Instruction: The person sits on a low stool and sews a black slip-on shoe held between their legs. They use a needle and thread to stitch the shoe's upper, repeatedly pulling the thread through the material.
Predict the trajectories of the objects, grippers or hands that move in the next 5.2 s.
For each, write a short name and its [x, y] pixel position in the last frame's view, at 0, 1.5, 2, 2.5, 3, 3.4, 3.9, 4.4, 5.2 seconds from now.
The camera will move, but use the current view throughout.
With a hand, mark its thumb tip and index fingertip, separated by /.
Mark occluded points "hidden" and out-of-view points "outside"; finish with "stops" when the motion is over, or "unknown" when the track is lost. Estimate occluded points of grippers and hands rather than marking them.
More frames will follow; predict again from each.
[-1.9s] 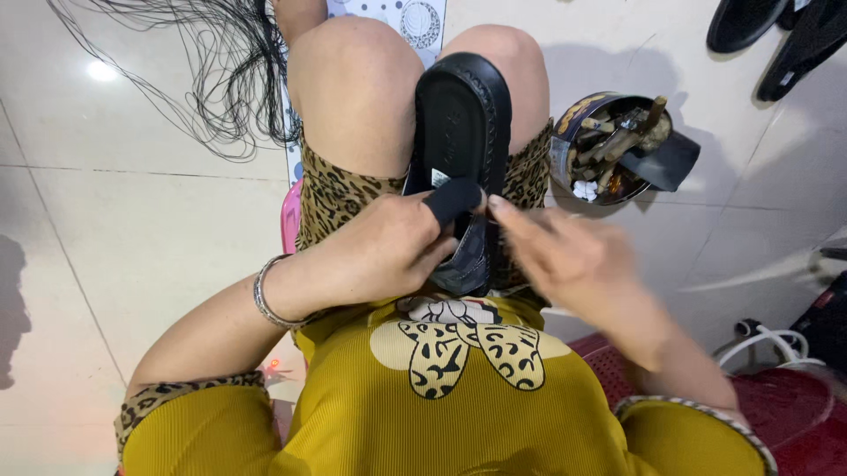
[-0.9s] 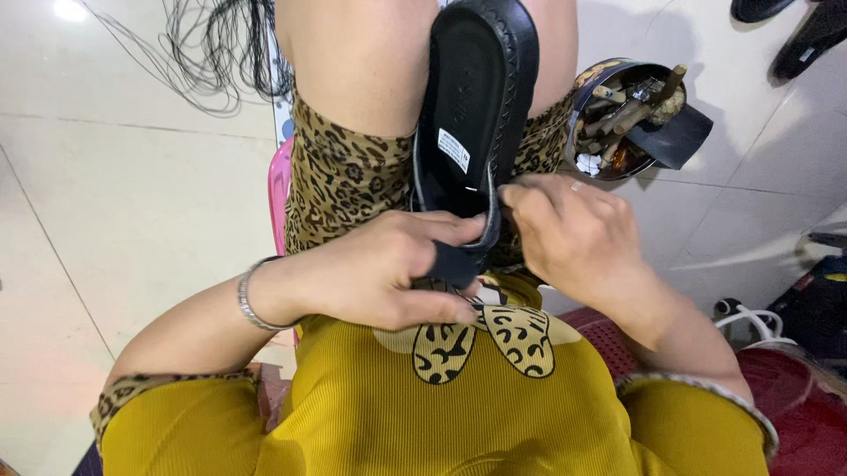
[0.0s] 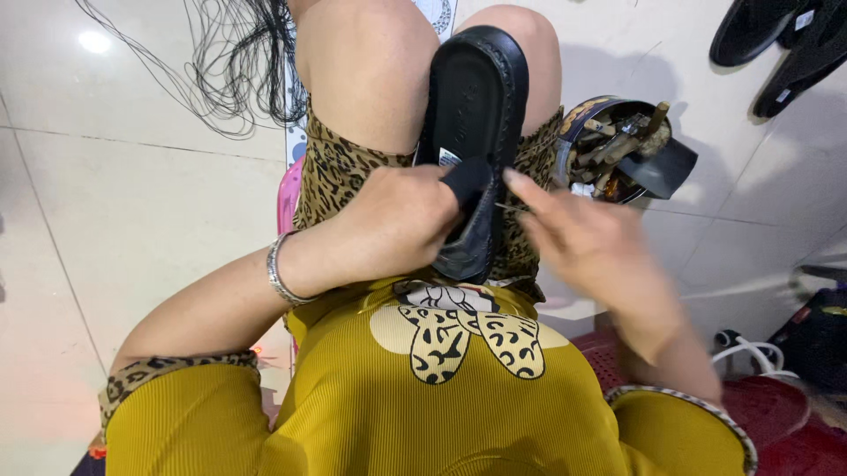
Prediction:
black slip-on sandal: [471, 152] [468, 148] [474, 152] [448, 154] [480, 165] [471, 145] [464, 143] [472, 156] [472, 156]
stitching awl: [516, 209] [523, 208] [610, 208] [578, 212] [549, 244] [562, 212] [538, 207] [571, 203] [638, 195]
black sewing thread strand: hidden hidden hidden hidden hidden hidden [517, 178] [575, 238] [380, 123]
left hand: [449, 215]/[461, 199] [440, 259]/[436, 251] [446, 205]/[467, 170] [491, 134]/[432, 89] [536, 123]/[495, 87] [501, 194]/[460, 194] [454, 193]/[452, 168] [368, 238]/[414, 235] outside/[195, 17]
right hand: [542, 229]/[531, 185] [501, 217]/[513, 187] [606, 235]/[578, 198] [577, 220]/[564, 214] [571, 218]/[569, 234] [535, 195]/[541, 190] [539, 189]/[537, 199] [807, 211]/[796, 206] [637, 153]/[648, 161]

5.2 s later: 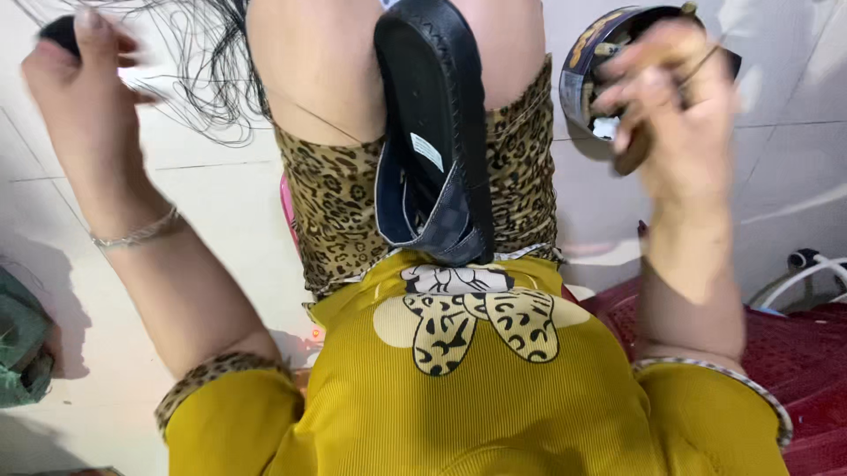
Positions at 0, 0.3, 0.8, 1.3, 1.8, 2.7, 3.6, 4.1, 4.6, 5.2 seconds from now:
stitching awl: [638, 140] [512, 196] [528, 193] [497, 188] [646, 173] [574, 218] [571, 179] hidden hidden hidden
black sewing thread strand: [324, 122] hidden hidden hidden hidden [493, 203] [338, 148] [321, 127] [334, 198] [298, 150]
left hand: [84, 26]/[119, 52] [368, 222]/[349, 235] [458, 327]/[429, 294] [394, 247]/[398, 227] [377, 170]/[377, 139] [368, 159]/[359, 156] [292, 140]/[284, 134] [224, 152]/[194, 71] [297, 203]/[290, 230] [44, 69]/[139, 126]
right hand: [630, 88]/[645, 96] [528, 210]/[496, 181] [527, 211]/[484, 180] [481, 205]/[480, 173] [624, 189]/[608, 153] [533, 232]/[537, 237] [543, 147]/[553, 148] [580, 133]/[589, 137] unknown

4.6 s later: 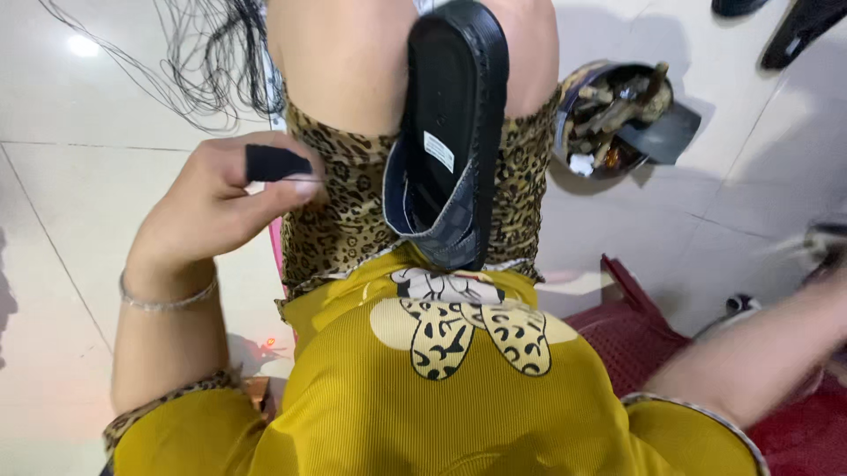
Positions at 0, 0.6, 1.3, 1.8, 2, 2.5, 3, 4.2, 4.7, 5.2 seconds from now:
stitching awl: hidden hidden [514, 198] [545, 197] [500, 191] [498, 185] [536, 196] [560, 193] [530, 192] [566, 180]
black sewing thread strand: [347, 188] [332, 130] hidden hidden hidden hidden hidden [506, 189] [497, 179] [345, 118]
left hand: [311, 187]/[297, 214] [82, 10]/[163, 86] [441, 233]/[400, 261] [469, 333]/[459, 282] [474, 349]/[443, 281] [395, 227]/[389, 206] [426, 196]/[449, 148] [437, 202]/[432, 179] [428, 186]/[419, 179] [279, 124]/[306, 148]

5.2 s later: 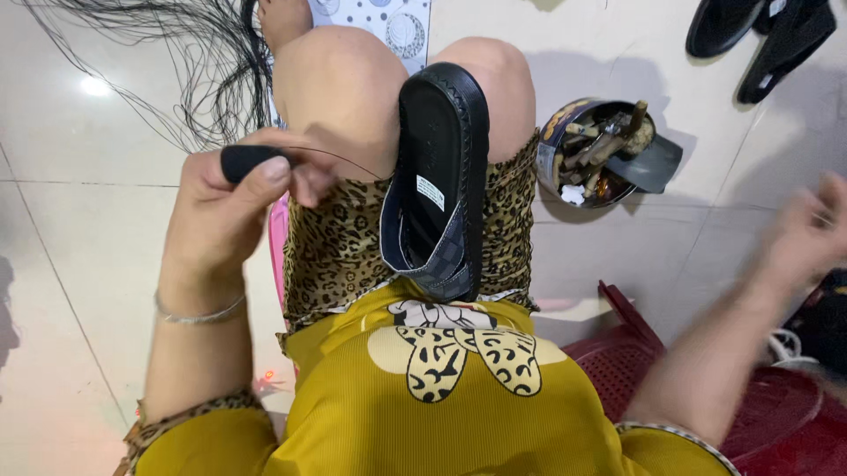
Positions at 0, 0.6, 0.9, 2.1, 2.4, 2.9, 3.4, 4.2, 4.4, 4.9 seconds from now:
stitching awl: [549, 214] [596, 197] [620, 189] [464, 219] [491, 225] [518, 234] [549, 256] [695, 213] [564, 234] [594, 211]
black sewing thread strand: [344, 160] [334, 166] [330, 169] hidden hidden hidden [498, 234] [471, 222] [462, 218] [436, 207]
left hand: [285, 172]/[309, 191] [201, 52]/[245, 105] [199, 78]/[202, 99] [464, 259]/[440, 262] [421, 228]/[410, 222] [435, 235]/[444, 206] [376, 182]/[372, 147] [432, 229]/[396, 210] [402, 239]/[340, 257] [354, 134]/[387, 179]
right hand: [799, 191]/[788, 171] [550, 180]/[548, 227] [612, 161]/[631, 112] [500, 245]/[476, 224] [477, 245]/[476, 211] [518, 245]/[511, 210] [527, 230]/[520, 229] [742, 163]/[751, 165] [530, 227]/[518, 193] [551, 229]/[511, 271]

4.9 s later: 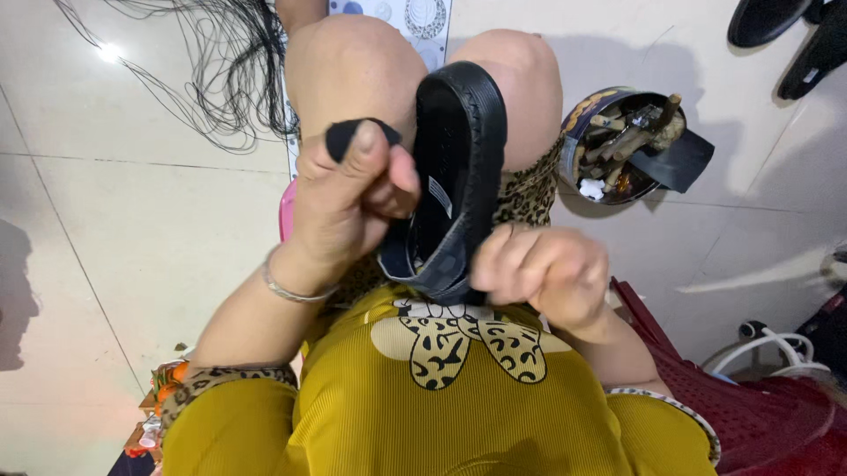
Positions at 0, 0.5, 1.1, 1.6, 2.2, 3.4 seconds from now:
black slip-on sandal: [450, 182] [450, 182] [458, 176] [447, 187] [456, 185] [470, 190]
stitching awl: [617, 220] [652, 196] [551, 228] [500, 227] [536, 227] hidden
black sewing thread strand: [450, 218] [341, 147] [331, 162] [325, 171] hidden hidden
left hand: [365, 140]/[399, 187] [340, 166]/[292, 121] [486, 269]/[429, 280] [456, 289]/[408, 278] [444, 243]/[467, 216] [523, 141]/[477, 110]
right hand: [572, 246]/[525, 284] [639, 192]/[639, 158] [551, 239]/[500, 219] [491, 234]/[502, 222] [553, 246]/[521, 206] [553, 183]/[546, 196]

